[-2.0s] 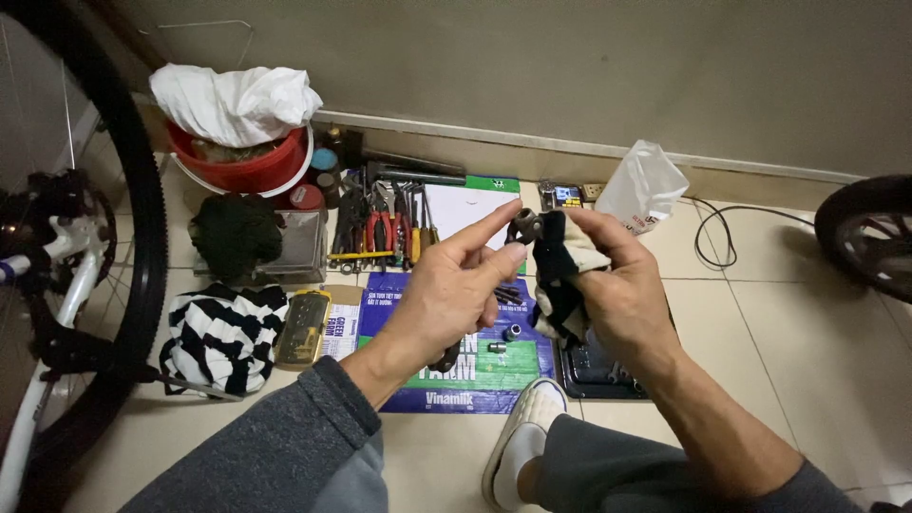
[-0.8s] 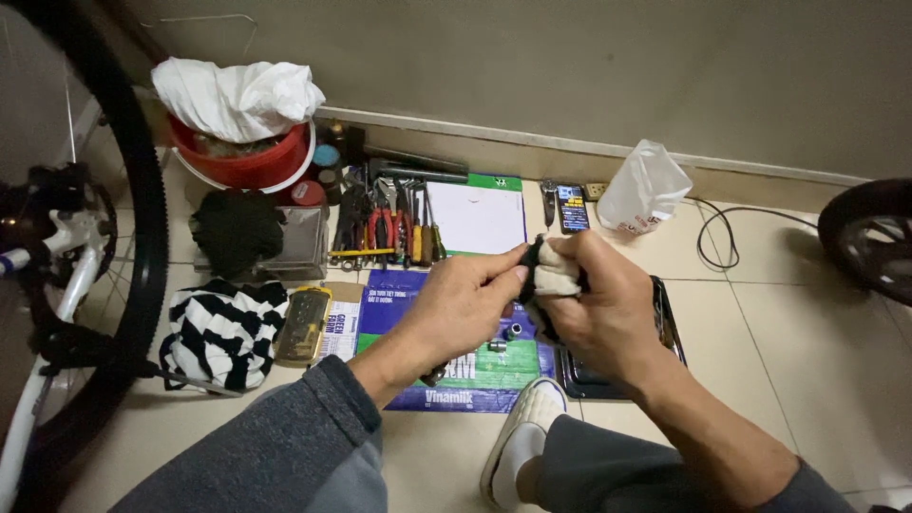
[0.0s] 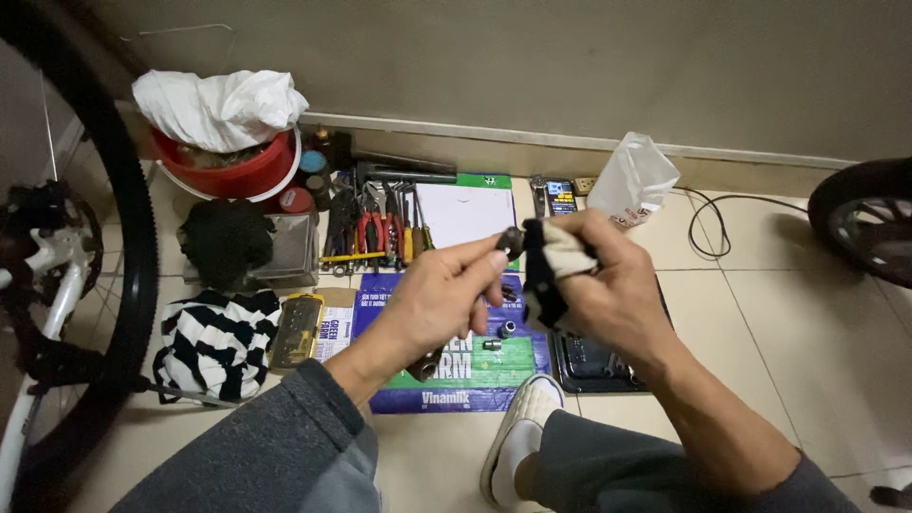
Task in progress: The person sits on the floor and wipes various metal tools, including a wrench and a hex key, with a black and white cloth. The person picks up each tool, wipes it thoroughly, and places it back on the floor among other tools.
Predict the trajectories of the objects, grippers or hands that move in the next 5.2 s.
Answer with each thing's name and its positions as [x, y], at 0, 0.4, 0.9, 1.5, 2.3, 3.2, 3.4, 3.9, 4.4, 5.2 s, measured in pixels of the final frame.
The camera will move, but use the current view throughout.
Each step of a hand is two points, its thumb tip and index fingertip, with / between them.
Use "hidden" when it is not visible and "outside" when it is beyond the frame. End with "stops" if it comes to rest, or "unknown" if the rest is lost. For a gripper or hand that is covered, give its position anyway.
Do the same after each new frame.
black and white cloth: [553, 268] [545, 268] [550, 269] [536, 297] [522, 335] [567, 261] [536, 289] [511, 303] [547, 270] [573, 278]
double-ended swivel socket wrench: [469, 305] [475, 292] [483, 280] [485, 269] [439, 312] [449, 239] [444, 225] [446, 223] [509, 223] [529, 277]
left hand: [495, 255]/[511, 237] [496, 251]/[500, 216] [507, 260]/[508, 221] [490, 289]/[511, 244] [481, 322]/[488, 330] [421, 192]/[429, 198] [408, 183]/[417, 189] [411, 181]/[422, 188] [455, 214]/[483, 229] [510, 282]/[526, 290]
right hand: [552, 256]/[541, 229] [534, 265]/[525, 208] [554, 250]/[538, 215] [538, 299]/[509, 262] [515, 343]/[510, 315] [558, 256]/[544, 263] [532, 269]/[518, 282] [499, 311]/[490, 281] [547, 269]/[537, 251] [575, 287]/[549, 247]

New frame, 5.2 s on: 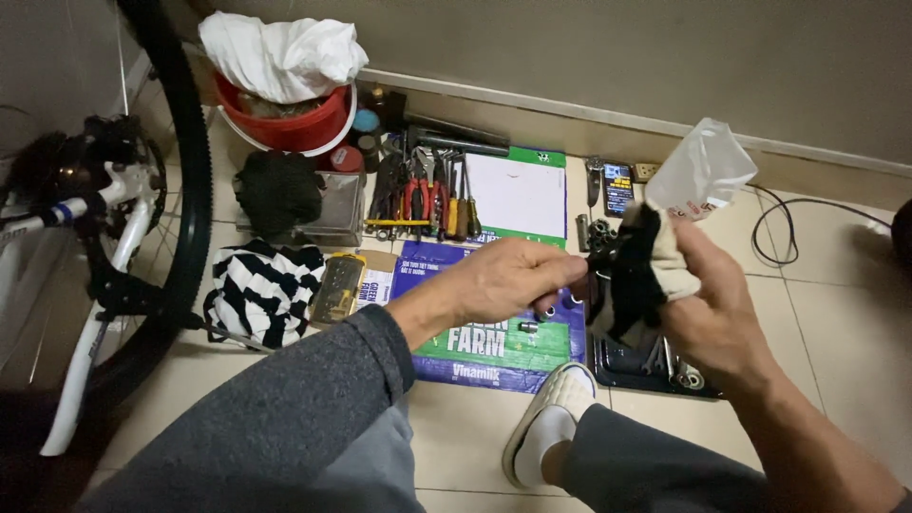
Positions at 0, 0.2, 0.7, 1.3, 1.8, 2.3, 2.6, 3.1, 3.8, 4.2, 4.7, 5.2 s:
black and white cloth: [644, 271] [608, 296] [663, 259] [637, 218] [599, 218] [555, 256] [647, 225] [581, 205] [585, 216] [589, 211] [587, 202] [529, 231]
double-ended swivel socket wrench: [594, 264] [571, 287] [581, 279] [564, 256] [561, 254] [566, 244] [563, 244] [556, 256] [540, 253] [528, 244] [531, 237] [536, 224]
left hand: [577, 268]/[587, 277] [569, 288]/[536, 308] [592, 283]/[610, 278] [555, 174]/[588, 236] [557, 168]/[598, 237] [549, 179]/[585, 238] [557, 175]/[578, 229] [550, 185]/[576, 246] [561, 215]/[566, 219] [540, 212]/[547, 214] [520, 172]/[547, 221] [511, 159]/[542, 225]
right hand: [645, 280]/[620, 234] [608, 311]/[590, 283] [648, 263]/[649, 207] [635, 223]/[658, 201] [621, 258]/[606, 225] [580, 269]/[557, 241] [667, 220]/[675, 169] [606, 232]/[591, 206] [586, 252]/[594, 212] [578, 232]/[595, 179] [588, 220]/[597, 166] [550, 271]/[529, 211]

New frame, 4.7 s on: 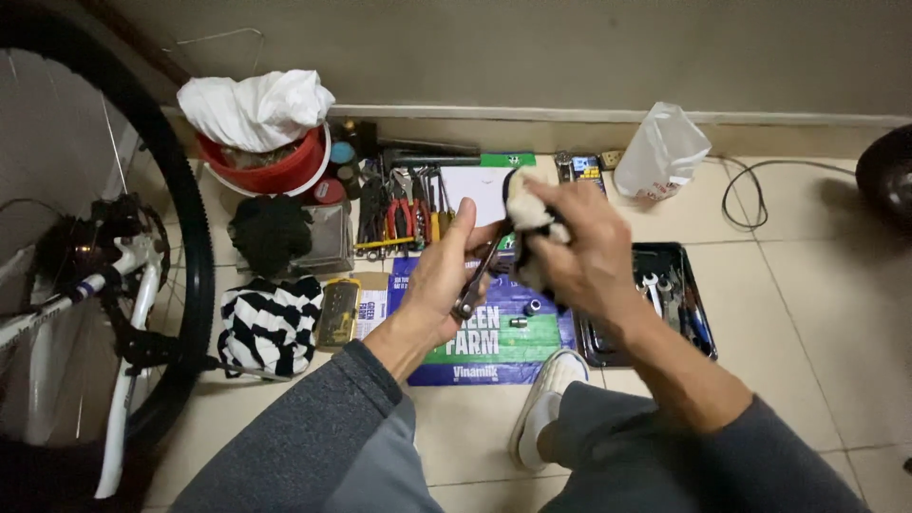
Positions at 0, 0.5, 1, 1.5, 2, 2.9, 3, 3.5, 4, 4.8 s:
black and white cloth: [530, 221] [486, 251] [526, 206] [481, 264] [475, 266] [473, 273] [497, 234] [518, 209] [588, 236] [569, 289]
double-ended swivel socket wrench: [487, 256] [489, 246] [485, 249] [489, 237] [489, 237] [486, 233] [485, 241] [486, 247] [497, 263] [508, 273]
left hand: [466, 208]/[503, 239] [457, 198]/[497, 244] [468, 199]/[496, 242] [469, 198]/[501, 244] [444, 181]/[506, 230] [450, 185]/[497, 227] [453, 198]/[500, 247] [474, 193]/[504, 250] [505, 254]/[504, 256] [492, 275]/[495, 269]
right hand: [534, 235]/[533, 191] [510, 282]/[482, 235] [549, 226]/[528, 185] [502, 280]/[471, 243] [493, 273]/[466, 256] [488, 292]/[465, 258] [513, 248]/[496, 221] [538, 228]/[517, 195] [596, 238]/[573, 199] [540, 274]/[536, 280]

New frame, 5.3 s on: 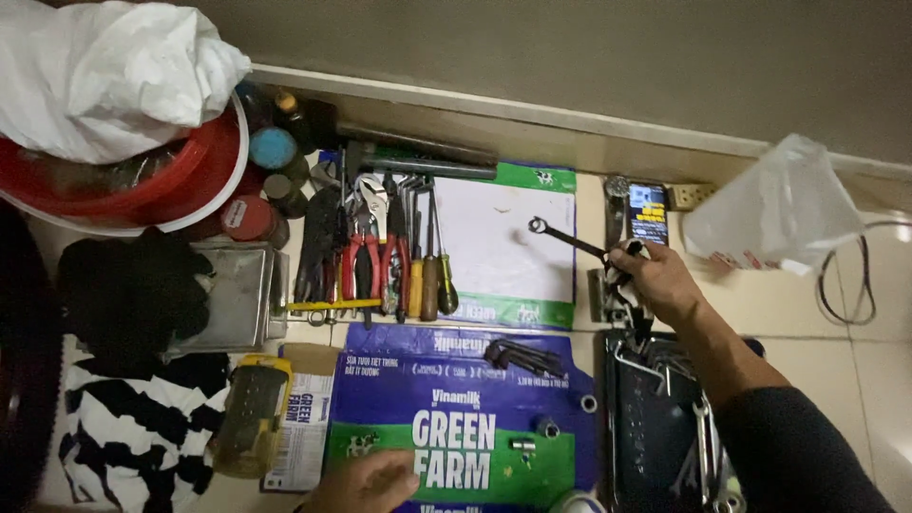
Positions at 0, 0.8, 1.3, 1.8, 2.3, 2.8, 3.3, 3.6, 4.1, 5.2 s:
black and white cloth: [623, 288] [594, 212] [586, 227] [580, 250] [608, 452] [538, 358] [535, 357] [537, 379] outside outside
double-ended swivel socket wrench: [581, 245] [546, 177] stops
dark L-shaped socket wrench: [524, 353] [524, 353] [524, 353] [524, 353] [524, 353] [518, 348] [516, 346] [510, 360] outside outside
right hand: [611, 252]/[613, 258] [579, 182]/[588, 183] [569, 196]/[586, 193] [556, 213]/[570, 233] [566, 407]/[568, 414] [545, 376]/[537, 343] [539, 372]/[536, 344] [536, 388]/[533, 369] outside unknown

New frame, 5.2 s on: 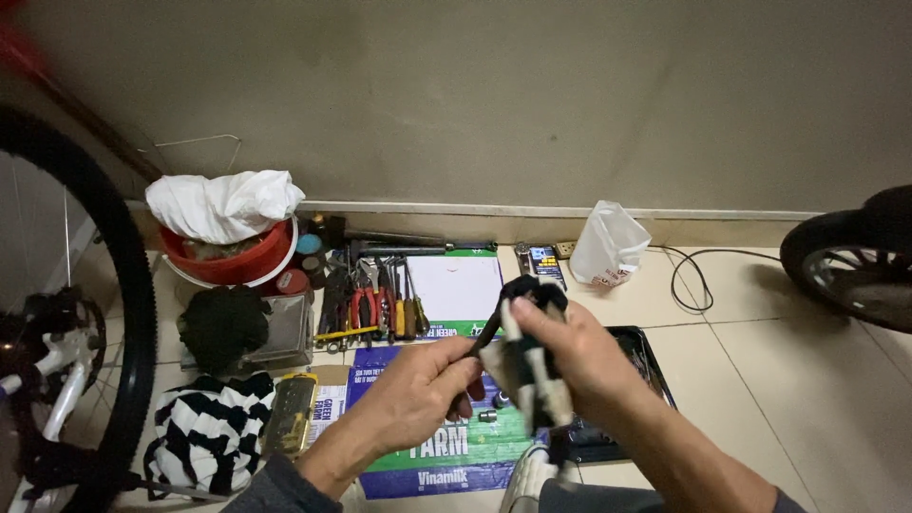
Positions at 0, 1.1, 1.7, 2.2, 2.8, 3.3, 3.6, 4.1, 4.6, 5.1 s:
black and white cloth: [530, 353] [528, 334] [539, 325] [547, 321] [548, 328] [536, 315] [525, 323] [549, 333] [541, 324] [547, 316]
dark L-shaped socket wrench: [487, 332] [478, 328] [488, 331] [494, 331] [485, 324] [488, 336] [489, 333] [506, 347] [507, 352] [513, 331]
left hand: [478, 363]/[481, 389] [474, 350]/[493, 360] [484, 359]/[501, 367] [501, 352]/[511, 380] [479, 343]/[496, 348] [488, 360]/[494, 343] [492, 352]/[491, 333] [506, 372]/[520, 360] [507, 380]/[517, 369] [519, 361]/[534, 354]
right hand: [507, 306]/[507, 345] [547, 272]/[530, 286] [537, 276]/[524, 299] [508, 304]/[524, 270] [546, 276]/[535, 272] [534, 279]/[511, 275] [503, 300]/[494, 308] [523, 313]/[503, 265] [491, 324]/[502, 287] [558, 279]/[545, 277]

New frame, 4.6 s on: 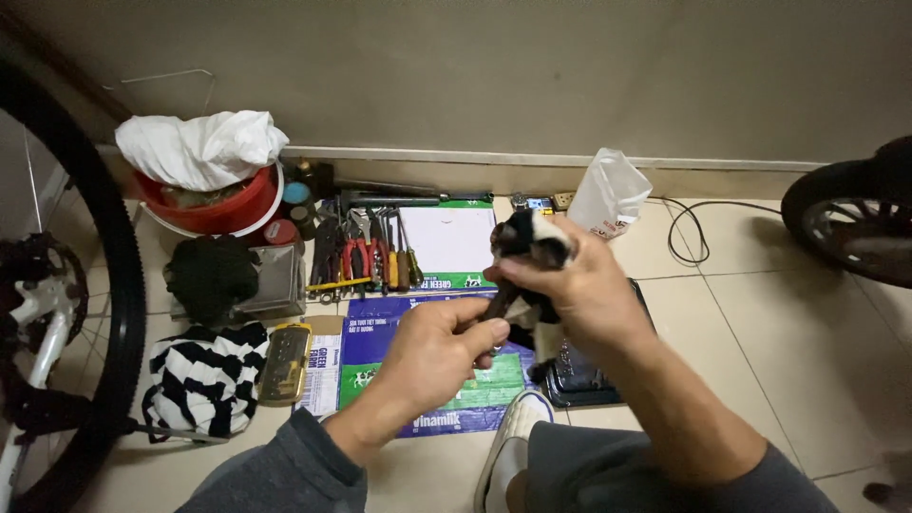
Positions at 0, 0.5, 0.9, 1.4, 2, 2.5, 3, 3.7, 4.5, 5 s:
black and white cloth: [537, 271] [545, 261] [543, 262] [532, 261] [531, 272] [513, 301] [499, 301] [498, 311] [500, 310] [497, 290]
dark L-shaped socket wrench: [502, 299] [508, 278] [506, 285] [498, 282] [508, 272] [478, 281] [473, 281] [470, 293] [471, 301] [460, 290]
left hand: [501, 328]/[511, 317] [514, 308]/[529, 301] [519, 317]/[527, 336] [501, 307]/[512, 309] [521, 322]/[497, 288] [479, 284]/[475, 269] [450, 278]/[455, 275] [441, 294]/[446, 289] [457, 296]/[466, 309] [430, 276]/[445, 294]
right hand: [485, 269]/[498, 231] [559, 221]/[544, 219] [519, 237]/[549, 222] [506, 240]/[537, 239] [492, 270]/[500, 246] [474, 316]/[481, 274] [504, 320]/[491, 279] [501, 329]/[494, 301] [490, 325]/[483, 296] [476, 297]/[477, 258]

